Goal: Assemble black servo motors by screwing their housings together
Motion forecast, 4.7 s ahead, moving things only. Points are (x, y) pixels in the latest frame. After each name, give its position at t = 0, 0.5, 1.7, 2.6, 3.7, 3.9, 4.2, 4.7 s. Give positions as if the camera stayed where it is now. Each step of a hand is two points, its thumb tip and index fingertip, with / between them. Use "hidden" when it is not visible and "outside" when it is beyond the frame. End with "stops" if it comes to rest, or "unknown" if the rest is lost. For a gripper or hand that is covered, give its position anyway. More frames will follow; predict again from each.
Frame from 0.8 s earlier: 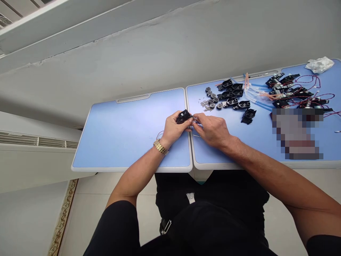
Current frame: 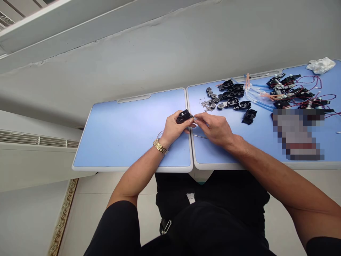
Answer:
black servo motor housing with red wires: (184, 117) (184, 118) (188, 125) (189, 124) (189, 126) (190, 126) (190, 125) (192, 127)
left hand: (197, 119)/(190, 117) (191, 123)/(190, 117) (194, 130)/(199, 124) (196, 126)/(200, 123) (198, 129)/(200, 128) (197, 129)/(201, 129) (197, 127)/(201, 127) (194, 123)/(201, 128)
right hand: (197, 120)/(194, 121) (201, 117)/(198, 115) (199, 124)/(194, 123) (198, 125)/(195, 127) (199, 128)/(192, 128) stops

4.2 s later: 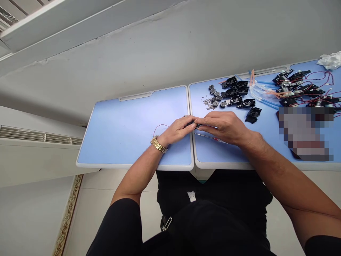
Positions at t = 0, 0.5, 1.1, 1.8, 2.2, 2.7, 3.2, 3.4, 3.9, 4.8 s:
left hand: (198, 125)/(202, 126) (195, 121)/(202, 126) (198, 124)/(202, 125) (196, 123)/(202, 121) (195, 122)/(200, 118) (196, 124)/(201, 119) (197, 122)/(200, 120) (197, 122)/(198, 121) (195, 121)/(197, 120) (194, 117)/(196, 118)
right hand: (200, 127)/(193, 123) (200, 127)/(194, 126) (199, 126)/(192, 123) (199, 126)/(192, 118) (199, 124)/(195, 119) (200, 119)/(201, 121) stops

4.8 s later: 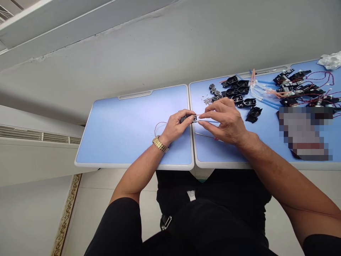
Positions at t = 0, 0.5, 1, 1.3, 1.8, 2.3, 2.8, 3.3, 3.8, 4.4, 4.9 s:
black servo motor housing with red wires: (189, 118) (192, 117) (192, 118) (193, 118) (194, 117) (194, 117) (193, 117) (194, 118) (194, 120) stops
left hand: (195, 117)/(196, 117) (193, 114)/(197, 116) (193, 117)/(198, 115) (194, 117)/(199, 114) (194, 116)/(199, 116) (195, 116)/(198, 115) (197, 117)/(199, 116) (196, 117)/(199, 116) (197, 116)/(196, 125) (198, 116)/(190, 130) (195, 115)/(191, 127)

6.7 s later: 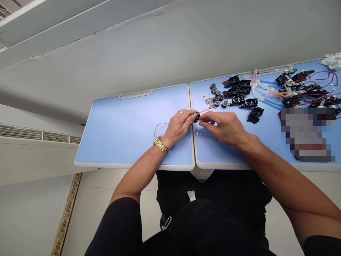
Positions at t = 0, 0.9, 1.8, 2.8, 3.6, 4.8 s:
left hand: (197, 116)/(199, 115) (198, 116)/(200, 121) (197, 115)/(196, 124) (195, 109)/(200, 124) (201, 123)/(200, 119) (202, 125)/(202, 118)

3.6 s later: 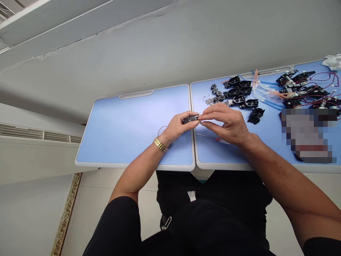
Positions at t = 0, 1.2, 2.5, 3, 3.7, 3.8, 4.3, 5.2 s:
left hand: (202, 123)/(201, 119) (202, 126)/(202, 118) (201, 125)/(201, 117) (201, 126)/(202, 118) (200, 125)/(200, 118) (200, 124)/(200, 118) (196, 124)/(202, 119) (194, 121)/(197, 117)
right hand: (202, 122)/(198, 123) (203, 122)/(203, 123) (201, 121)/(203, 123) (202, 118)/(204, 123) (199, 122)/(202, 122) (199, 122)/(203, 123) (199, 122)/(204, 124) (208, 109)/(211, 118)

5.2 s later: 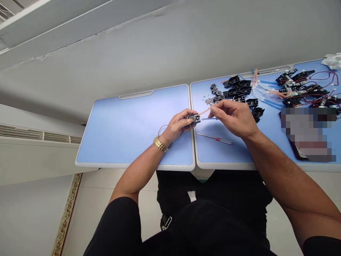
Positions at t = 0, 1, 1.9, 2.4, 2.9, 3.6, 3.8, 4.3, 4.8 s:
black servo motor housing with red wires: (192, 119) (192, 124) (191, 127) (190, 125) (191, 123) (190, 123) stops
left hand: (194, 121)/(197, 117) (192, 124)/(196, 123) (192, 120)/(198, 124) (191, 118)/(197, 123) (196, 121)/(196, 122) (198, 121)/(197, 122) (198, 122)/(197, 122) (195, 117)/(196, 121) (186, 107)/(195, 119)
right hand: (208, 109)/(211, 117) (211, 111)/(211, 115) (209, 112)/(210, 116) (210, 112)/(210, 115) (210, 112)/(210, 116) (209, 112)/(210, 115) (209, 112)/(210, 115) (205, 119)/(203, 123) (206, 117)/(203, 121)

